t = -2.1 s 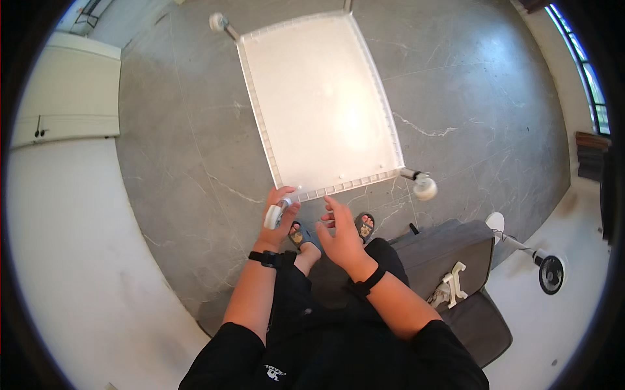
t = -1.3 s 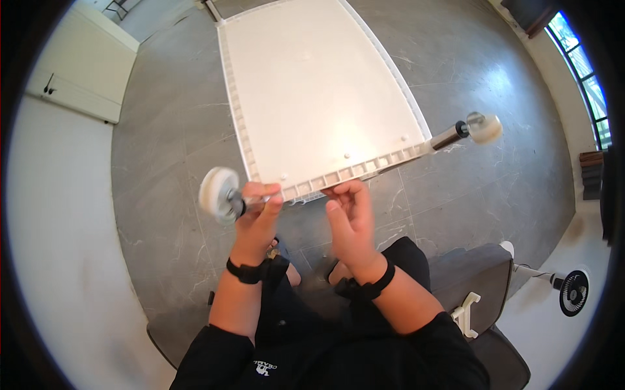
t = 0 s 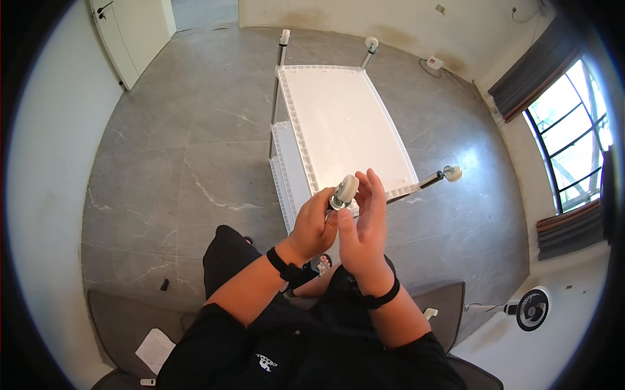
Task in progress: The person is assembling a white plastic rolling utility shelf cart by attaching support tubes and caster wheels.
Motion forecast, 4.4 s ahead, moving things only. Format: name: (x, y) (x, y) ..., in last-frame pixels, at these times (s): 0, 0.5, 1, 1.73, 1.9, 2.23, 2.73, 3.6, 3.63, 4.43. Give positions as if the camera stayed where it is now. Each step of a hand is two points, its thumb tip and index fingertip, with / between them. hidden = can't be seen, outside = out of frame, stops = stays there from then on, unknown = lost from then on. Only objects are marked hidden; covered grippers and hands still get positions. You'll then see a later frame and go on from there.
white three-tier utility cart: (337, 141) (322, 136) (308, 141) (333, 162) (328, 166) (341, 170) (329, 173) (275, 157) (277, 157) (302, 138)
white caster wheel: (452, 174) (458, 178) (460, 177) (487, 210) (469, 232) (453, 258) (408, 262) (326, 262) (325, 261) hidden
left hand: (340, 207)/(334, 185) (351, 222)/(351, 213) (307, 193)/(301, 188) (277, 220)/(284, 222) (260, 210)/(264, 212) (259, 183)/(259, 189) (237, 148)/(240, 159) (295, 76)/(286, 85) (301, 80)/(293, 87) (383, 185)/(375, 184)
right hand: (343, 209)/(367, 171) (327, 200)/(355, 161) (325, 197)/(324, 191) (409, 170)/(406, 167) (426, 174)/(422, 170) (451, 189)/(449, 185) (448, 189)/(446, 190) (362, 204)/(355, 202) (360, 203)/(353, 203) (339, 208)/(327, 212)

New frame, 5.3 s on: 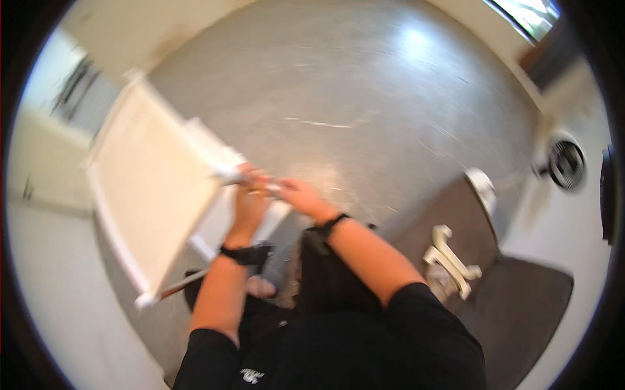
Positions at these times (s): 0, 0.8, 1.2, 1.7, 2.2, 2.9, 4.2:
white three-tier utility cart: (181, 190) (192, 189) (204, 170) (244, 135) (284, 126) (294, 131) (293, 129)
white caster wheel: hidden (270, 239) (270, 239) (270, 239) (277, 239) (278, 236) (260, 220)
left hand: (264, 176)/(260, 166) (239, 274)/(237, 273) (203, 241)/(205, 240) (211, 195)/(201, 187) (282, 239)/(279, 243) (283, 237)/(277, 239) (267, 219)/(260, 216)
right hand: (280, 185)/(278, 183) (255, 165)/(257, 164) (265, 146)/(269, 149) (307, 126)/(307, 130) (365, 111)/(367, 110) (362, 107)/(367, 112) (363, 105)/(367, 110)

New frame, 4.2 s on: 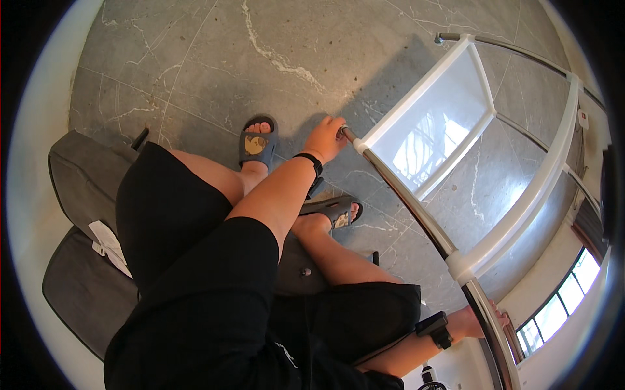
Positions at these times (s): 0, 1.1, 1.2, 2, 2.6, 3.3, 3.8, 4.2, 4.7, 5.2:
white three-tier utility cart: (488, 175) (485, 163) (484, 160) (486, 158) (485, 160) (497, 164) (525, 183) (511, 165) (507, 166) (490, 195)
white caster wheel: (341, 133) (336, 124) (337, 120) (341, 124) (342, 123) (343, 119) (335, 126) (349, 116) (388, 88) (499, 23)
left hand: (344, 137)/(343, 122) (338, 128)/(337, 119) (338, 127)/(337, 118) (340, 126)/(338, 119) (342, 123)/(340, 120) (345, 123)/(341, 118) (331, 124)/(327, 114) (347, 112)/(351, 115) (343, 49)/(354, 52) outside
right hand: (509, 316)/(504, 311) (507, 318)/(502, 312) (510, 320)/(505, 315) (506, 309)/(508, 315) (512, 321)/(507, 315) (504, 301)/(504, 307) (497, 295)/(492, 292) (488, 283)/(492, 274) (486, 273)/(482, 269) (469, 246)/(464, 243)

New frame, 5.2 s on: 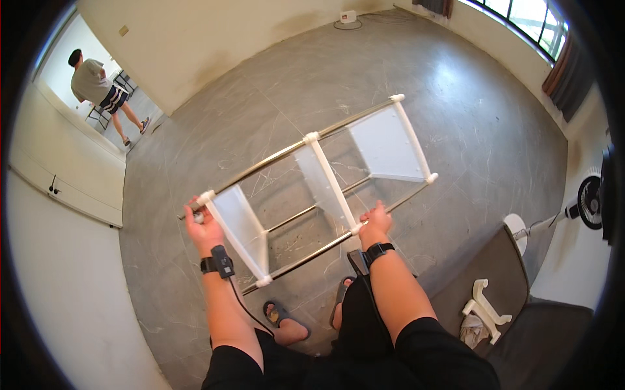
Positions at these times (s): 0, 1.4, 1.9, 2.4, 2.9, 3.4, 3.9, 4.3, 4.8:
white three-tier utility cart: (317, 190) (221, 217) (223, 230) (218, 234) (218, 234) (218, 234) (218, 234) (218, 234) (227, 240)
white caster wheel: (198, 216) (272, 232) (319, 260) (295, 259) (307, 250) (319, 239) (313, 242) (320, 229) (330, 236)
left hand: (184, 206)/(189, 200) (295, 219)/(281, 209) (335, 255)/(321, 237) (315, 263)/(293, 242) (316, 263)/(298, 225) (311, 261)/(320, 211) (303, 256)/(307, 215) (308, 243)/(308, 202) (339, 263)/(335, 239)
right hand: (380, 197)/(378, 202) (310, 309)/(302, 311) (313, 265)/(302, 243) (314, 259)/(314, 251) (329, 253)/(309, 224) (335, 251)/(326, 212) (330, 258)/(323, 225) (322, 250)/(317, 195) (305, 250)/(309, 213)

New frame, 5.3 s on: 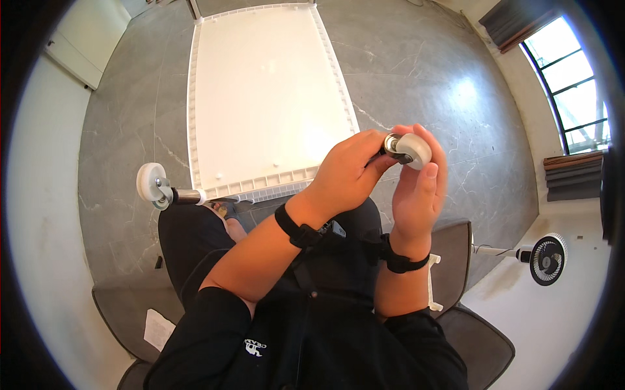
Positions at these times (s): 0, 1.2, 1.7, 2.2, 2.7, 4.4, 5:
white three-tier utility cart: (269, 105) (269, 103) (258, 101) (266, 101) (273, 101) (276, 101) (280, 97)
white caster wheel: (410, 150) (401, 134) (411, 158) (393, 154) (394, 139) (379, 148) (359, 138)
left hand: (389, 156)/(394, 144) (386, 156)/(388, 148) (387, 161)/(394, 141) (381, 160)/(389, 149) (382, 158)/(386, 144) (373, 157)/(372, 140) (383, 148)/(369, 124)
right hand: (430, 160)/(415, 126) (377, 147)/(418, 101) (373, 148)/(405, 108) (368, 145)/(391, 121) (377, 159)/(399, 124) (359, 144)/(375, 127) (379, 159)/(375, 129)

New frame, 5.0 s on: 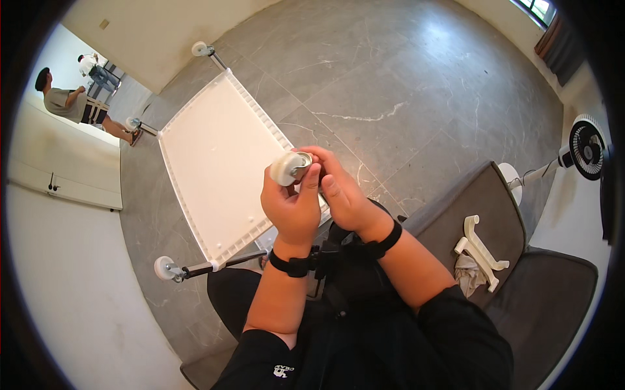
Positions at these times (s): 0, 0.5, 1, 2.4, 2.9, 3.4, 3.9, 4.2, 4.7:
white three-tier utility cart: (229, 168) (231, 167) (247, 169) (243, 169) (241, 168) (228, 167) (231, 170) (225, 178) (203, 178)
white caster wheel: (290, 168) (289, 156) (281, 150) (276, 167) (276, 157) (298, 156) (277, 153) (196, 146) (210, 187)
left hand: (314, 163)/(295, 150) (290, 174)/(295, 132) (291, 174)/(271, 152) (305, 167)/(297, 151) (292, 175)/(287, 147) (311, 181)/(312, 164) (312, 163)/(307, 165) (243, 148)/(251, 153) (241, 189)/(250, 188)
right hand: (317, 174)/(304, 149) (311, 173)/(308, 157) (301, 176)/(308, 160) (300, 177)/(303, 161) (316, 172)/(314, 149) (294, 184)/(295, 150) (349, 165)/(350, 156) (318, 191)/(317, 192) (289, 211)/(286, 189)

